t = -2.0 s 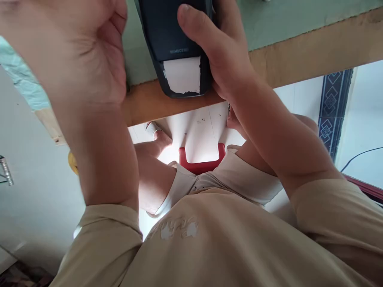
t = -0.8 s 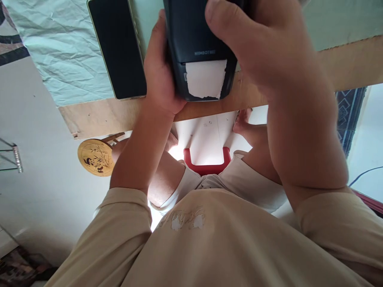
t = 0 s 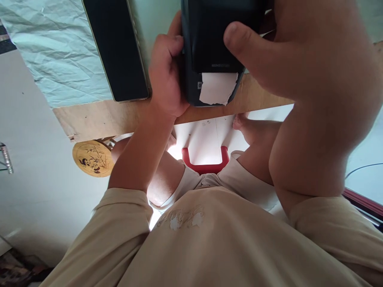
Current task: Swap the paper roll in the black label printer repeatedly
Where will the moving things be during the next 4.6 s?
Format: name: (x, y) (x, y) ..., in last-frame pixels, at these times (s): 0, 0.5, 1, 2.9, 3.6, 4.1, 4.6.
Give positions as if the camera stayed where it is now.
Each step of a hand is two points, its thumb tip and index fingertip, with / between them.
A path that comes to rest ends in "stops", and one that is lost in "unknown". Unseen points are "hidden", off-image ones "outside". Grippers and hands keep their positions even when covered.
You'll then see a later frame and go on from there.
black label printer: (217, 49) (215, 47) (213, 40) (208, 35) (209, 35) (210, 35) (215, 32)
thin paper roll with wide core: hidden hidden hidden outside (270, 2) stops
left hand: (174, 41)/(202, 36) (167, 19)/(199, 17) (173, 22)/(193, 29) (172, 6)/(209, 1) (174, 8)/(202, 14) (178, 8)/(209, 10) (185, 7)/(207, 18)
right hand: (236, 34)/outside (237, 15)/outside (218, 73)/outside outside unknown

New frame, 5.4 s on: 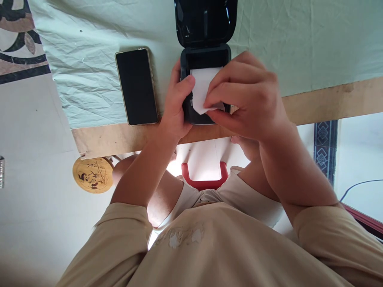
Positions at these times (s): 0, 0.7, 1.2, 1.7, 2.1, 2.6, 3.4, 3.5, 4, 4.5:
black label printer: (205, 80) (211, 83) (210, 86) (211, 87) (211, 91) (214, 91) (214, 87) (214, 86) (212, 86) (216, 87)
thick paper roll with narrow core: (206, 84) (212, 88) hidden hidden hidden hidden hidden hidden hidden (218, 87)
left hand: (192, 75)/(194, 61) (209, 98)/(197, 56) (215, 111)/(186, 46) (203, 96)/(192, 56) (203, 90)/(200, 67) (211, 93)/(208, 69) (190, 71)/(206, 64) (189, 70)/(205, 65) (184, 70)/(201, 76) (201, 81)/(206, 64)

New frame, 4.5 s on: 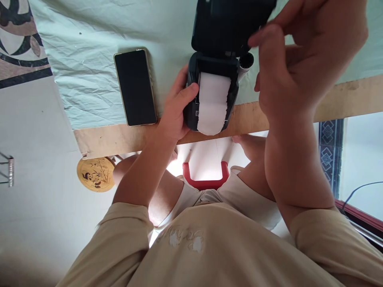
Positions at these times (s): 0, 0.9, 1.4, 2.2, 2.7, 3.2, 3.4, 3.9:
black label printer: (213, 88) (213, 88) (207, 86) (206, 84) (205, 84) (208, 86) stops
thin paper roll with wide core: (244, 65) (244, 65) (244, 65) (243, 68) (256, 50) (233, 50) (220, 71) (210, 89)
thick paper roll with narrow core: (214, 88) (252, 67) (292, 39) (290, 45) stops
left hand: (197, 81)/(202, 64) (197, 82)/(201, 65) (188, 78)/(196, 69) (186, 75)/(197, 69) (184, 75)/(195, 70) (196, 78)/(199, 65) (198, 80)/(201, 65) (196, 77)/(198, 57)
right hand: (276, 31)/(260, 44) (266, 77)/(272, 41) (275, 47)/(287, 44) (238, 82)/(235, 57) (258, 63)/(261, 27) (232, 76)/(236, 30) (231, 89)/(221, 65) (216, 102)/(210, 104)

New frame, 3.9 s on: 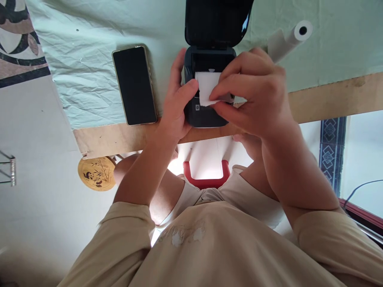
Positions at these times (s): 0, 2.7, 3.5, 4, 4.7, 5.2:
black label printer: (209, 83) (217, 88) (211, 87) (218, 87) stops
thin paper roll with wide core: (211, 86) hidden hidden hidden hidden (219, 83)
left hand: (196, 75)/(198, 53) (205, 85)/(210, 76) (202, 83)/(205, 71) (186, 68)/(210, 65) (191, 66)/(208, 58) (200, 74)/(210, 66)

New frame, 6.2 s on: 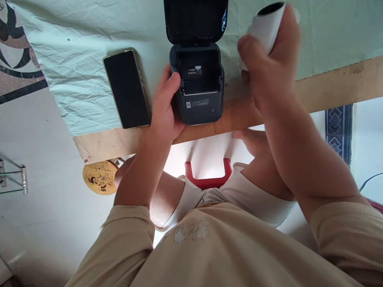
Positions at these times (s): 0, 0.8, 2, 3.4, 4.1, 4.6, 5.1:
black label printer: (197, 80) (202, 83) (201, 84) (201, 84) (206, 88) (205, 88) (200, 87)
thin paper roll with wide core: (263, 32) (238, 53) stops
thick paper roll with narrow core: (297, 16) (297, 16) (247, 40) (204, 91) (211, 96) hidden hidden
left hand: (178, 72)/(188, 63) (185, 77)/(191, 62) (186, 75)/(192, 61) (201, 106)/(184, 47) (210, 118)/(186, 45) unknown
right hand: (247, 38)/(256, 35) (253, 56)/(263, 22) (229, 64)/outside (206, 117)/(204, 120) (244, 49)/(247, 20) (217, 99)/(221, 87) (214, 99)/(218, 56)

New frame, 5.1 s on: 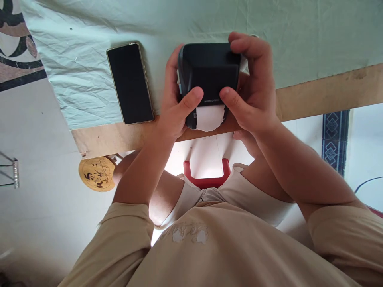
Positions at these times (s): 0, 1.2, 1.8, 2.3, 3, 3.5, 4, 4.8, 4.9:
thick paper roll with narrow core: hidden hidden hidden hidden (212, 81) (236, 65) (314, 31) (274, 45) (274, 45)
left hand: (198, 90)/(191, 51) (176, 69)/(198, 68) (178, 67)/(196, 74) (180, 65)/(205, 58) (197, 69)/(206, 63) (194, 68)/(207, 65) (195, 67)/(206, 61) (192, 68)/(204, 63) (188, 64)/(199, 62)
right hand: (222, 96)/(228, 53) (240, 82)/(228, 41) (219, 101)/(224, 36) (217, 104)/(221, 46) (225, 74)/(219, 64) (253, 69)/(247, 40) (288, 39)/(294, 39) (267, 70)/(276, 5) (243, 72)/(241, 23)

